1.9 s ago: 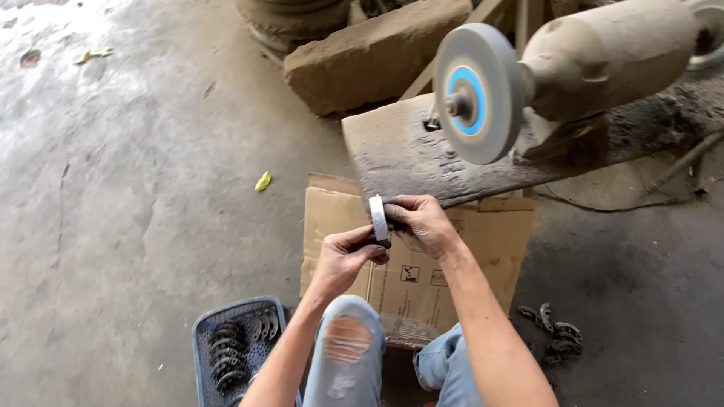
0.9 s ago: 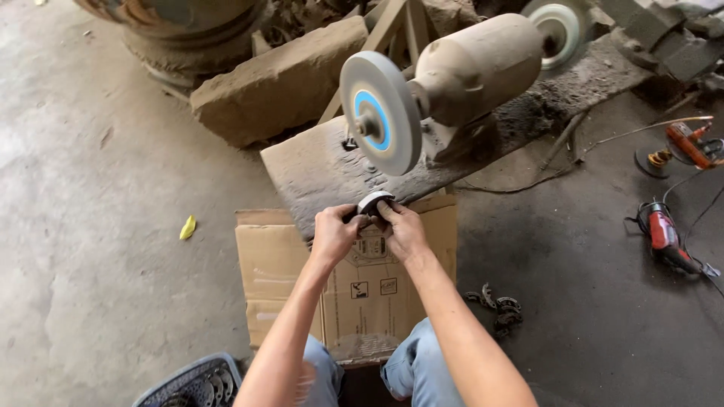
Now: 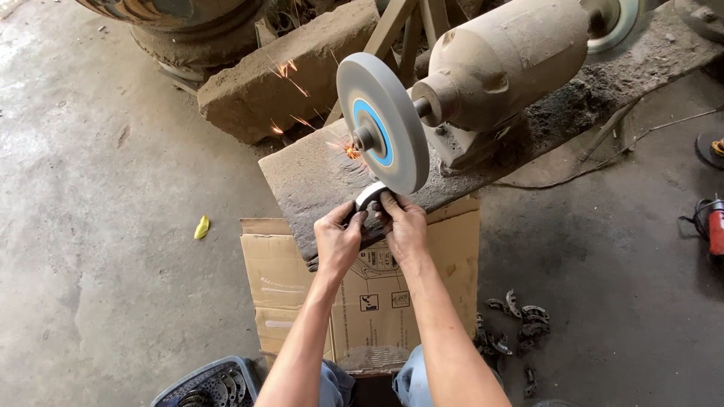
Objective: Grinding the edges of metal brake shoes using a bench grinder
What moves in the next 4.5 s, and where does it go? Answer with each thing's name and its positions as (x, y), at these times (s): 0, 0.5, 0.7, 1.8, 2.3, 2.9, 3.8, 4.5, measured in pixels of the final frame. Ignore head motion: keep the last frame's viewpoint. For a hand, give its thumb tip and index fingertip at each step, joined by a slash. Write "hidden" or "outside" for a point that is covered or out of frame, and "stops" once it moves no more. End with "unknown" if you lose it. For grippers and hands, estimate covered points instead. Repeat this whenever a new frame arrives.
curved metal brake shoe: (370, 196) (372, 194) (366, 190) (369, 194) (372, 194) (393, 197) (250, 319) outside
left hand: (366, 211)/(363, 197) (367, 205)/(362, 191) (359, 206)/(355, 192) (363, 210)/(357, 197) (367, 206)/(361, 193) (391, 204)/(387, 191) (256, 345)/(258, 329) outside
right hand: (381, 191)/(381, 192) (385, 191)/(384, 193) (378, 190)/(378, 191) (381, 193)/(381, 195) (387, 191)/(387, 194) (411, 190)/(411, 191) (326, 265)/(323, 265) (304, 295)/(301, 293)

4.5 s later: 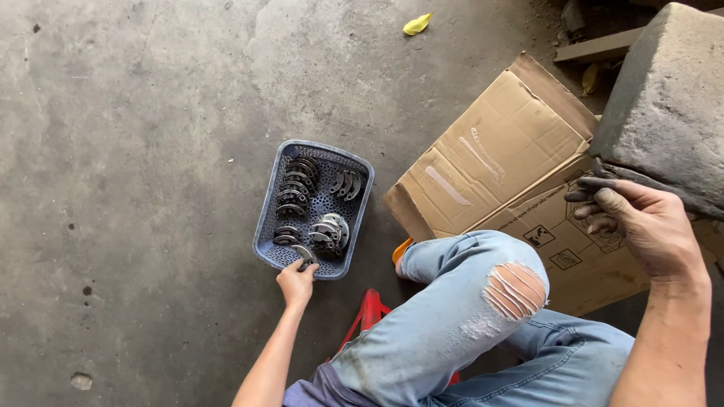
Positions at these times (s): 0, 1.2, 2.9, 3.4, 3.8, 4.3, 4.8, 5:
curved metal brake shoe: (303, 254) (321, 244) hidden hidden hidden hidden hidden hidden
curved metal brake shoe: hidden hidden (615, 340) (675, 338) outside outside outside outside
left hand: (316, 264)/(310, 267) (337, 248)/(331, 253) unknown
right hand: (598, 191)/(582, 185) (602, 185)/(588, 176) (607, 338)/(616, 345) (680, 344)/(673, 340) outside outside outside outside

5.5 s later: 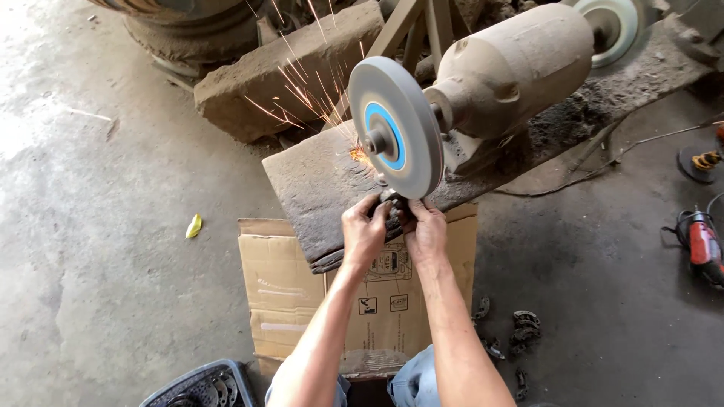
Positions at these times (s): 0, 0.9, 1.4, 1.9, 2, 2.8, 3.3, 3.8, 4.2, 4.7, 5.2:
curved metal brake shoe: (393, 197) (395, 199) (382, 200) (388, 200) (389, 201) (404, 200) (382, 203) (377, 198) (374, 197) (384, 201) (374, 197)
left hand: (387, 199)/(388, 194) (389, 208)/(392, 200) (379, 212)/(379, 204) (386, 212)/(386, 203) (386, 210)/(387, 203) (399, 204)/(397, 195) (373, 219)/(371, 206) (374, 215)/(373, 202) (366, 211)/(366, 198) (378, 215)/(378, 203) (367, 214)/(366, 201)
right hand: (409, 192)/(410, 191) (413, 192)/(414, 189) (396, 194)/(397, 194) (402, 194)/(403, 193) (404, 193)/(405, 191) (418, 186)/(418, 184) (390, 201)/(392, 198) (386, 195)/(387, 193) (382, 194)/(384, 190) (395, 197)/(396, 197) (385, 196)/(386, 197)

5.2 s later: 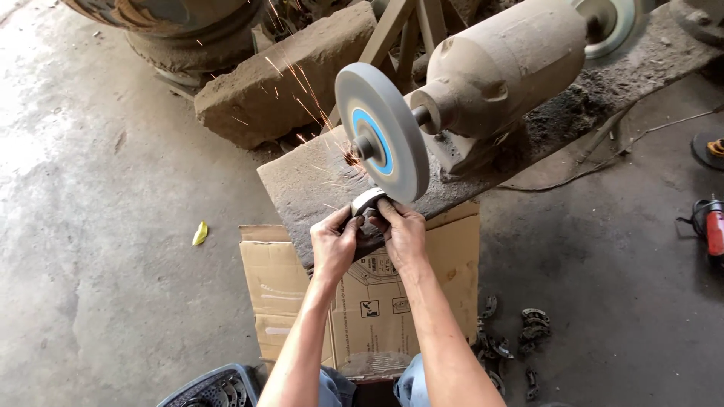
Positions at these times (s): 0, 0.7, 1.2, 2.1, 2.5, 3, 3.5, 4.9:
curved metal brake shoe: (368, 200) (377, 200) (378, 206) (376, 200) (368, 204) (374, 201) (372, 203) (392, 203)
left hand: (362, 217)/(360, 204) (370, 211)/(366, 199) (373, 223)/(371, 208) (370, 212)/(368, 200) (358, 223)/(356, 209) (368, 216)/(371, 208) (362, 218)/(364, 212) (389, 210)/(387, 204)
right hand: (379, 199)/(381, 199) (392, 199)/(392, 198) (391, 203)/(392, 201) (389, 196)/(389, 199) (377, 205)/(379, 204) (390, 199)/(390, 199) (382, 202)/(381, 202) (410, 189)/(409, 188)

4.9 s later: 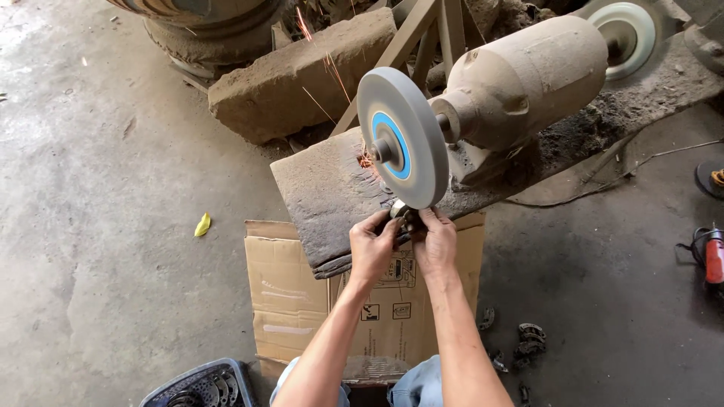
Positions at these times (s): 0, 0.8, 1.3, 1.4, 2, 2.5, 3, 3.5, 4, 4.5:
curved metal brake shoe: (403, 209) (392, 209) (407, 209) (410, 212) (402, 209) (409, 211) (390, 209) (395, 210) (379, 206) (388, 208)
left hand: (399, 216)/(398, 210) (388, 221)/(386, 213) (405, 214)/(404, 210) (409, 212)/(407, 208) (401, 216)/(399, 211) (407, 218)/(405, 210) (380, 227)/(376, 215) (395, 224)/(394, 212) (369, 223)/(367, 209) (383, 219)/(381, 208)
right hand: (422, 197)/(420, 195) (410, 206)/(409, 205) (424, 197)/(425, 196) (427, 197)/(429, 196) (423, 201)/(423, 201) (425, 201)/(425, 201) (399, 208)/(400, 207) (410, 202)/(409, 204) (391, 203)/(392, 202) (399, 204)/(398, 204)

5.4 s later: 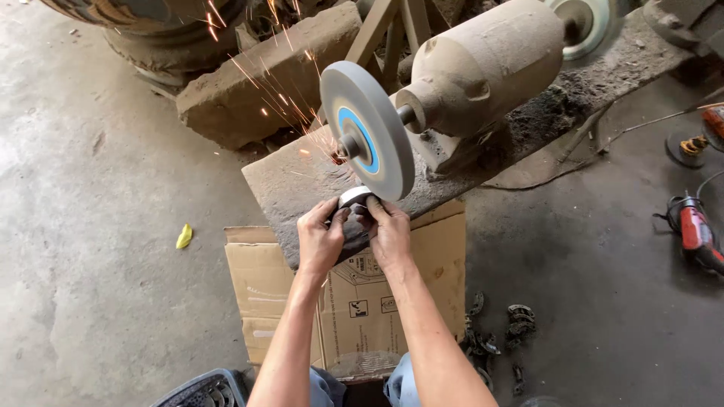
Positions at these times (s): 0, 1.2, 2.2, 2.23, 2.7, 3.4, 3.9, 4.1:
curved metal brake shoe: (355, 197) (355, 199) (347, 207) (351, 205) (353, 198) (340, 200) (351, 198) (354, 198)
left hand: (348, 207)/(345, 198) (348, 214)/(347, 206) (334, 224)/(335, 210) (338, 224)/(338, 210) (347, 213)/(348, 204) (331, 217)/(331, 208) (342, 215)/(343, 206) (346, 210)/(347, 204)
right hand: (368, 196)/(366, 193) (365, 197)/(365, 197) (356, 207)/(357, 203) (359, 207)/(360, 203) (364, 197)/(364, 197) (349, 199)/(350, 198) (362, 198)/(362, 198) (365, 198)/(365, 199)

